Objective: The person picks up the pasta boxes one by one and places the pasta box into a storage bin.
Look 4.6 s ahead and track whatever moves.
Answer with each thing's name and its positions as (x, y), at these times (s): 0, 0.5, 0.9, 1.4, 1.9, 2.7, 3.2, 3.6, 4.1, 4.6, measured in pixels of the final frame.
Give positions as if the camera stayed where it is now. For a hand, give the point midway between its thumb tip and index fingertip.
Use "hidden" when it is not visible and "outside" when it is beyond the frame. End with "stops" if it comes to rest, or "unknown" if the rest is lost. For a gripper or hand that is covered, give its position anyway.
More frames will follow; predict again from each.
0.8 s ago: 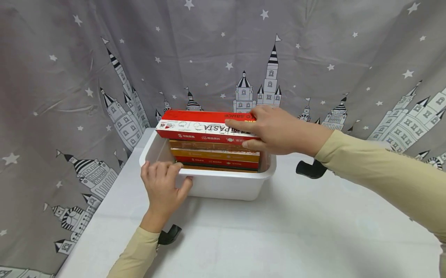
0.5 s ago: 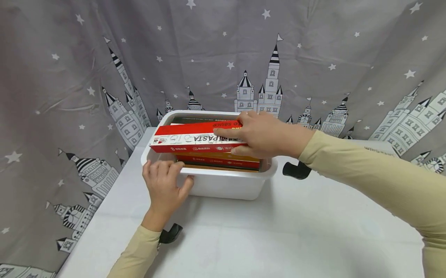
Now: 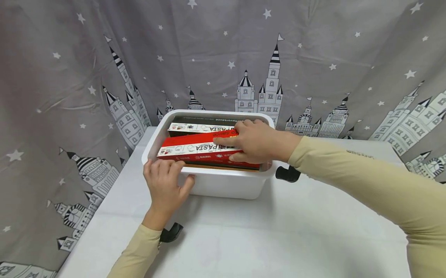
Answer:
red pasta box: (208, 148) (210, 155) (211, 159) (211, 160) (213, 162) stops
right hand: (214, 150) (210, 158) (207, 162) (212, 162) (218, 161) (218, 165) (217, 162) (218, 159) (248, 151) (292, 162)

